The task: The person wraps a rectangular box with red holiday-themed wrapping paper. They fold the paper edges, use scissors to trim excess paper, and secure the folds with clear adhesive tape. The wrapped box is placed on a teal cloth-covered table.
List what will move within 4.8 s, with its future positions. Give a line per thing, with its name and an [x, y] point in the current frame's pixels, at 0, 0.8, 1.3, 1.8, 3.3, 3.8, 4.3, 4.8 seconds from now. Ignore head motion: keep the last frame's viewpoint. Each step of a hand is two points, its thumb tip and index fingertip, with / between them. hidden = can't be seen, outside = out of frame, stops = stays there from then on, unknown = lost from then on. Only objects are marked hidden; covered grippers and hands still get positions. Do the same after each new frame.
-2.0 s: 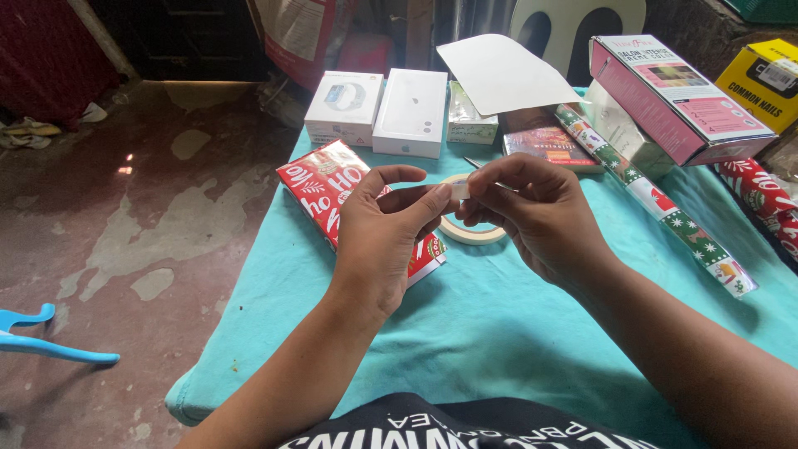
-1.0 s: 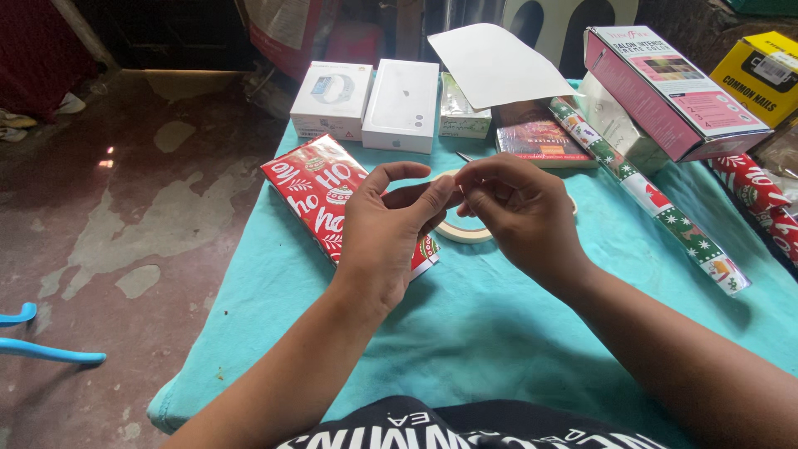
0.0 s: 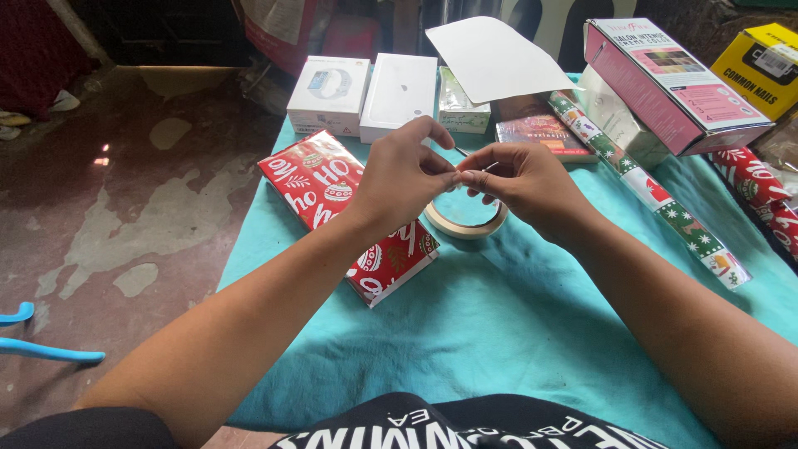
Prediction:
box wrapped in red holiday paper: [337, 203] [337, 203] [329, 181] [311, 193] stops
small piece of tape: [459, 178] [464, 176] [455, 228] [432, 248] [444, 227] [443, 227] [451, 228] [442, 232]
left hand: [461, 173]/[449, 143] [426, 273]/[434, 207] [392, 214]/[406, 192] [407, 231]/[424, 228] [426, 215]/[435, 209] [440, 227]/[442, 208] [437, 233]/[440, 207] [436, 233]/[444, 199]
right hand: [464, 179]/[459, 176] [474, 175]/[468, 180] [465, 227]/[458, 229] [450, 271]/[441, 259] [451, 226]/[445, 236] [450, 225]/[449, 235] [460, 230]/[455, 232] [446, 237]/[444, 240]

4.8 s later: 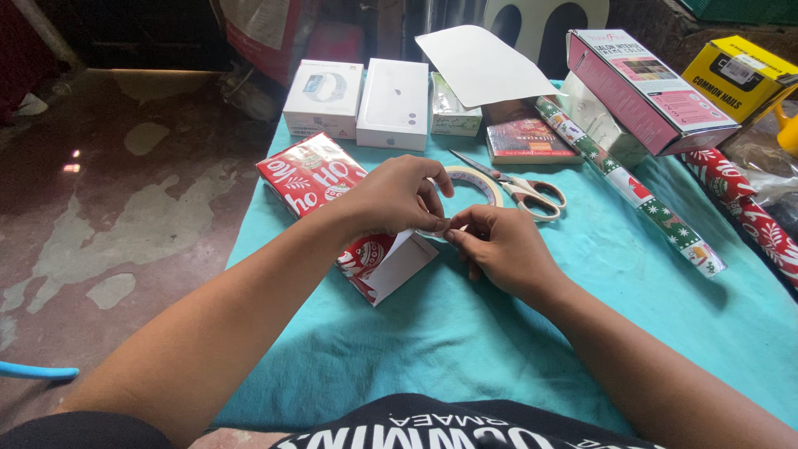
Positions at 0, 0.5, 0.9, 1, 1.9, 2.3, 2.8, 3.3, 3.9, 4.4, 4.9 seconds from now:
box wrapped in red holiday paper: [327, 190] [329, 187] [330, 184] [330, 184] [352, 189] [349, 188] [350, 195] stops
small piece of tape: [445, 229] [446, 229] [448, 225] [449, 224] [445, 231] [430, 236] [432, 237] hidden hidden hidden hidden
left hand: [440, 231]/[447, 198] [440, 229]/[447, 199] [442, 233]/[450, 200] [443, 235]/[449, 201] [412, 259]/[419, 200] [390, 224]/[384, 223] [392, 226]/[385, 223] [395, 255]/[407, 243] [393, 250]/[407, 229] [393, 250]/[405, 228] [413, 250]/[414, 238]
right hand: [450, 234]/[447, 237] [452, 237]/[448, 234] [458, 227]/[452, 230] [457, 226]/[452, 230] [455, 233]/[451, 234] [441, 244]/[436, 240] [447, 251]/[437, 215] [445, 243]/[438, 215] [436, 247]/[433, 207] [432, 253]/[432, 202] [440, 260]/[428, 198]

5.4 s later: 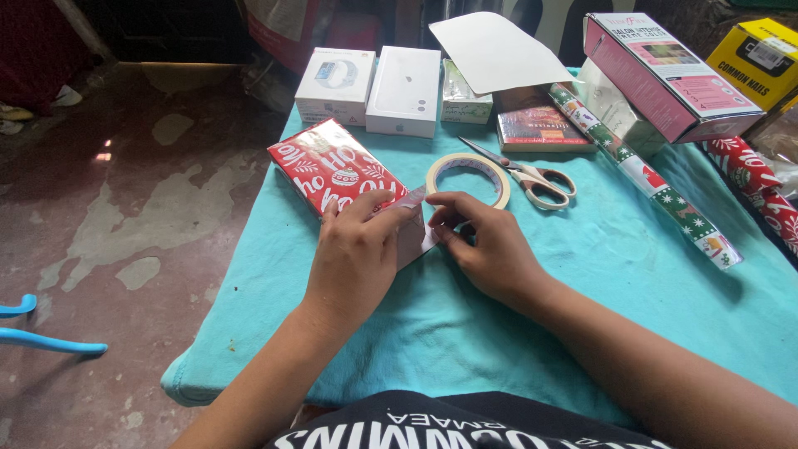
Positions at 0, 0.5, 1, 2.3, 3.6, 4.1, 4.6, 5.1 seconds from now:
box wrapped in red holiday paper: [348, 185] [352, 187] [351, 184] [363, 179] [361, 175] [362, 176] [354, 182] [360, 195]
left hand: [391, 226]/[408, 210] [388, 225]/[402, 207] [387, 227]/[406, 197] [398, 215]/[403, 180] [395, 206]/[392, 185] [393, 201]/[392, 186] [367, 205]/[378, 190] [363, 227]/[364, 206]
right hand: [438, 234]/[428, 199] [433, 215]/[419, 184] [422, 226]/[393, 186] [403, 226]/[402, 195] [397, 230]/[396, 187] [397, 232]/[393, 185] [417, 214]/[389, 188] [509, 170]/[500, 154]

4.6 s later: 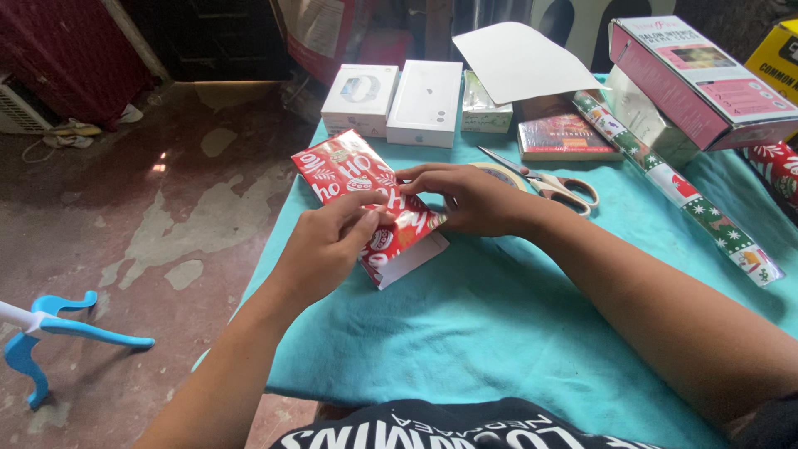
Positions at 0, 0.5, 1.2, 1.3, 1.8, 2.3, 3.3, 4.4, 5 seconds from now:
roll of cream tape: [496, 176] [496, 176] [492, 198] [494, 195] [524, 205] [527, 205] [533, 204] [512, 203] [510, 204]
scissors: [536, 178] [536, 178] [572, 198] [577, 191] [541, 192] [557, 212] [538, 187] [554, 149] [552, 154]
left hand: [374, 214]/[386, 200] [368, 236]/[369, 215] [472, 235]/[478, 232] [475, 228]/[481, 224] [504, 261]/[519, 240] [487, 175]/[479, 156] [473, 165]/[480, 173] [456, 128]/[460, 124] [451, 124]/[460, 123]
right hand: [426, 223]/[398, 197] [520, 179]/[511, 163] [593, 226]/[581, 192] [588, 216]/[581, 180] [561, 241]/[553, 188] [565, 243]/[560, 183] [559, 236]/[550, 185] [608, 157]/[572, 135] [608, 156]/[576, 137]

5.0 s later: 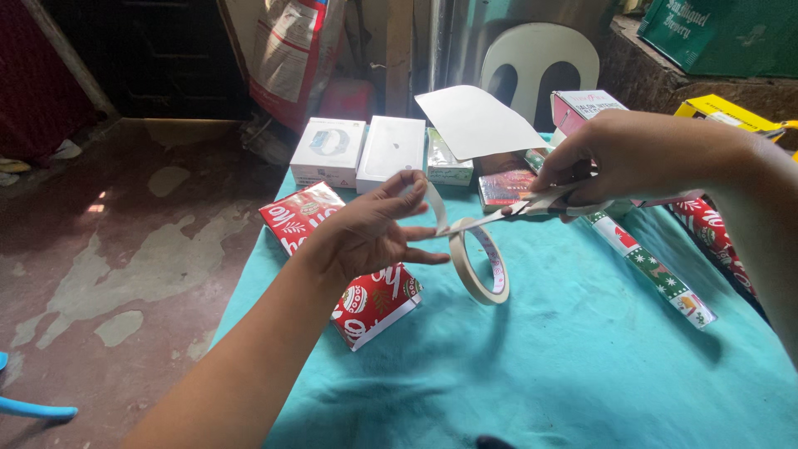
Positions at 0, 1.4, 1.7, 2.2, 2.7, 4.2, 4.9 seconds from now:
roll of cream tape: [480, 261] [462, 260] stops
scissors: [514, 211] hidden [486, 240] stops
short strip of tape: [435, 205] [448, 227] [452, 230] [459, 253] [444, 260] [446, 241] [435, 265]
left hand: [421, 180]/[429, 177] [410, 235]/[423, 224] [398, 223]/[392, 197] [437, 245]/[440, 241] [426, 243]/[417, 228] [439, 231]/[426, 218] [428, 269]/[399, 216]
right hand: [561, 211]/[533, 192] [476, 238]/[469, 230] [482, 234]/[474, 228] [476, 257]/[469, 237] [468, 266]/[457, 260] [463, 242]/[457, 242] [450, 267]/[439, 259]

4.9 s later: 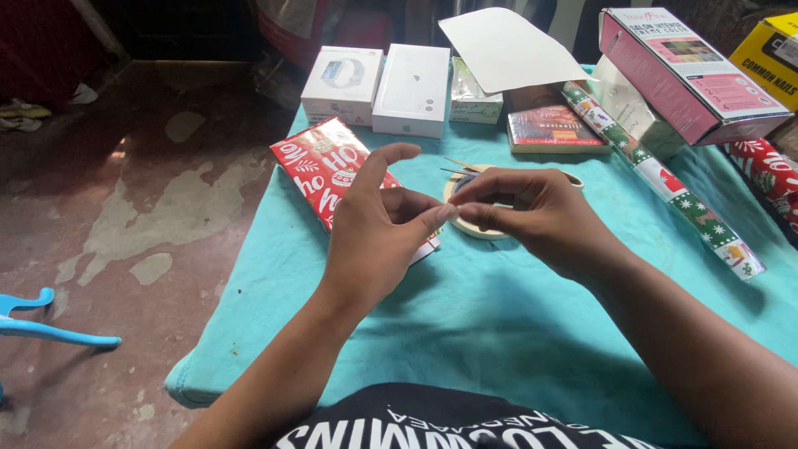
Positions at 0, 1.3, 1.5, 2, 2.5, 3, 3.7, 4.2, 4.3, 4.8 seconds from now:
box wrapped in red holiday paper: [334, 182] [341, 204] [334, 202] [333, 201] [330, 200] [333, 200] [329, 204] [334, 206] stops
short strip of tape: [453, 210] [372, 270] [357, 275] [348, 282] [346, 283] [344, 281] hidden hidden hidden hidden
left hand: [446, 213]/[416, 156] [342, 277]/[331, 259] [340, 286]/[329, 265] [334, 287]/[323, 262] [331, 288]/[322, 259] [331, 285]/[322, 261] [334, 282]/[334, 268] [333, 282]/[321, 262] [331, 282]/[319, 260] [344, 285]/[345, 274]
right hand: [470, 213]/[457, 205] [390, 276]/[382, 271] [374, 280]/[367, 274] [357, 281]/[349, 282] [356, 283]/[352, 282] [351, 282]/[352, 277] [371, 279]/[356, 253] [371, 312]/[361, 284] [367, 312]/[360, 282] [382, 295]/[375, 263]

